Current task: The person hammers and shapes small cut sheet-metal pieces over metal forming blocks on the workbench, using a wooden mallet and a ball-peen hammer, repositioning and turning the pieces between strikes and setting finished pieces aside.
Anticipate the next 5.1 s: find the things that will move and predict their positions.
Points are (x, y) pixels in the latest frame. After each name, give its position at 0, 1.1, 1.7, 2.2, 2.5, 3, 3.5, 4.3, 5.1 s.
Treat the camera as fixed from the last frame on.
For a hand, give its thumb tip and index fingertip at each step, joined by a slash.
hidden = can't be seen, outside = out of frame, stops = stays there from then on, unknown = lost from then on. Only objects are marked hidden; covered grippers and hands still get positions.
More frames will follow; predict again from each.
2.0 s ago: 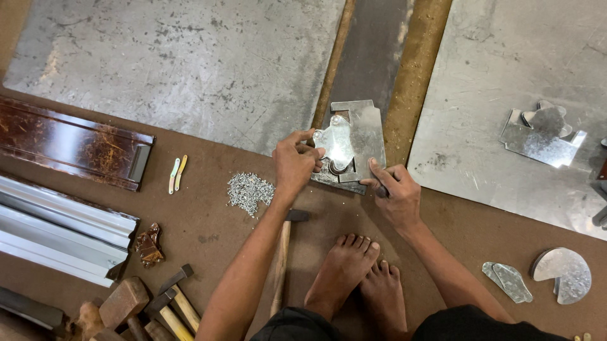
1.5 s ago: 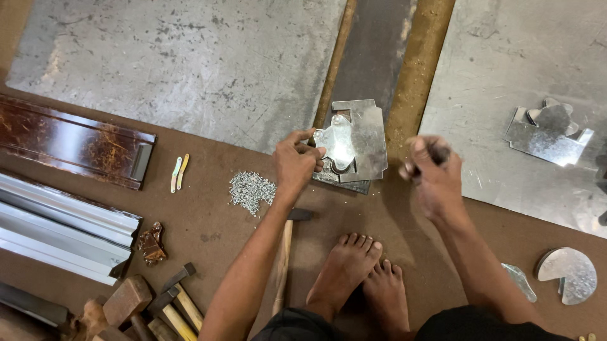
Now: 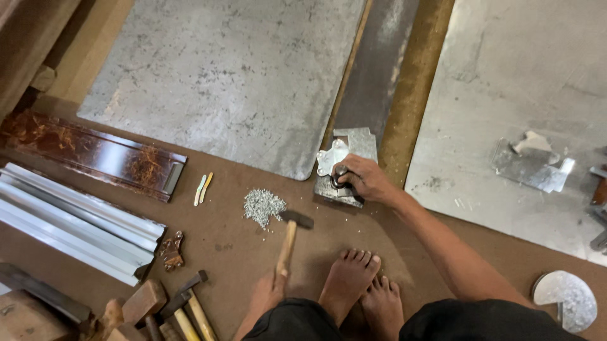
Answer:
wooden-handled hammer: (287, 251) (192, 129) (316, 218) (288, 275) (294, 264) (294, 264) (294, 264) (307, 158) (331, 130)
notched sheet-metal piece with embossed lobes: (347, 153) (345, 152) (343, 166) (346, 164) (342, 169) (348, 134) (370, 105) (372, 97) (372, 97)
thick cylindrical steel punch: (339, 174) (340, 167) (356, 153) (366, 172) (399, 239) (408, 242) stops
thin pointed steel punch: hidden hidden hidden hidden outside (506, 303) (496, 241) (350, 105) (356, 124)
left hand: (285, 268)/(283, 274) (257, 228)/(242, 218) (305, 248)/(291, 247) (368, 283)/(361, 275) (297, 194)/(291, 184) (323, 135)/(317, 128) (355, 143)/(360, 135) (301, 194)/(289, 175) (316, 170)/(305, 144)
right hand: (341, 179)/(337, 171) (342, 172)/(339, 168) (360, 145)/(353, 152) (368, 172)/(361, 173) (405, 251)/(410, 235) outside (512, 241)/(501, 236) (349, 110)/(350, 107) (356, 127)/(356, 123)

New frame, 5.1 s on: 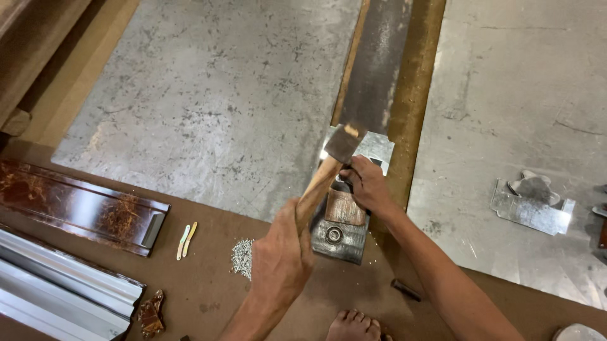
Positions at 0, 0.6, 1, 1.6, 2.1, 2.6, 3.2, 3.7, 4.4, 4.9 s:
wooden-handled hammer: (318, 187) (322, 197) (340, 194) (357, 177) (330, 189) (282, 325) (286, 319) stops
notched sheet-metal piece with embossed lobes: (365, 152) (365, 152) (365, 152) (365, 152) (365, 152) (358, 155) (446, 209) stops
notched sheet-metal piece with plain lobes: (532, 203) (532, 203) (532, 203) (532, 203) (532, 203) (532, 203) (532, 203) (532, 203) (529, 217) (371, 250)
thin pointed steel punch: (345, 171) (367, 171) (373, 168) (381, 165) (378, 162) hidden hidden (461, 313) stops
left hand: (304, 229)/(291, 202) (305, 230)/(298, 210) (316, 224)/(314, 213) (326, 223)/(318, 191) (313, 226)/(307, 219) (361, 327)/(359, 314) (325, 234)/(327, 224) (315, 227)/(331, 201) (320, 246)/(335, 227) (336, 267)/(345, 260)
right hand: (345, 171)/(345, 167) (366, 172)/(363, 172) (365, 179)/(359, 167) (378, 163)/(375, 155) (378, 164)/(372, 160) (394, 165)/(385, 156) (478, 214)/(481, 214) (496, 246)/(498, 238) (525, 221)/(554, 194) (397, 277)/(405, 279)

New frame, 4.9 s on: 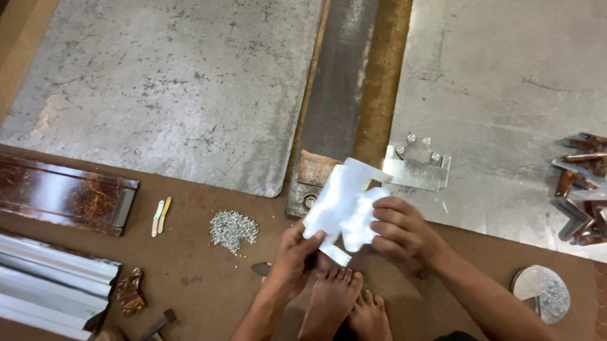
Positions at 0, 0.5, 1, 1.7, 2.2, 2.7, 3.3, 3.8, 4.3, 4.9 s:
wooden-handled hammer: (261, 271) (261, 271) (261, 271) (261, 271) (261, 271) (261, 271) (261, 271) (261, 271) (223, 307) outside
notched sheet-metal piece with plain lobes: (346, 208) (311, 200) (321, 203) (311, 212) (306, 193) (309, 179) (305, 178) stops
thick cylindrical steel punch: (385, 249) (385, 249) (385, 249) (385, 249) (385, 249) (378, 243) (323, 188) (315, 187) (310, 197) (310, 197)
left hand: (313, 228)/(322, 222) (296, 243)/(282, 221) (307, 259)/(277, 216) (300, 221)/(292, 209) (268, 198)/(288, 210) (289, 190)/(294, 198) (290, 191)/(294, 199) (275, 214)/(261, 219) (248, 323)/(227, 312) (277, 249)/(262, 248)
right hand: (372, 233)/(380, 233) (360, 187)/(356, 185) (378, 179)/(361, 185) (335, 210)/(331, 198) (329, 202)/(333, 196) (381, 250)/(383, 238) (328, 193)/(320, 187) (314, 192)/(312, 187) (314, 201)/(307, 194) (314, 200)/(305, 193)

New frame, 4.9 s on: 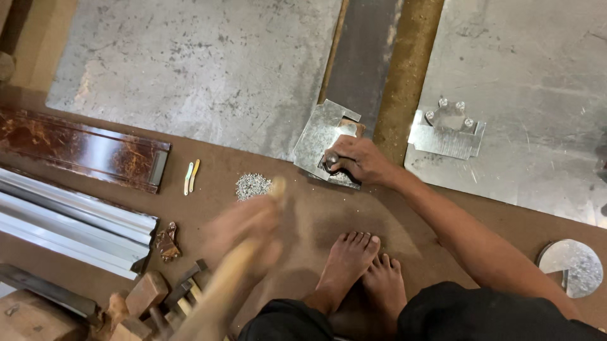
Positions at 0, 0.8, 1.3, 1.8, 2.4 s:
wooden-handled hammer: (228, 279) (302, 196) (286, 235) (253, 255) (253, 255)
thick cylindrical steel punch: (331, 160) (344, 127) (350, 131) (384, 147) (372, 170)
left hand: (296, 205)/(283, 205) (298, 224)/(290, 220) (303, 260)/(304, 253) (314, 164)/(306, 159) (321, 153)/(305, 138)
right hand: (336, 164)/(327, 157) (347, 123)/(341, 126) (351, 131)/(347, 132) (360, 154)/(377, 136) (352, 164)/(360, 149)

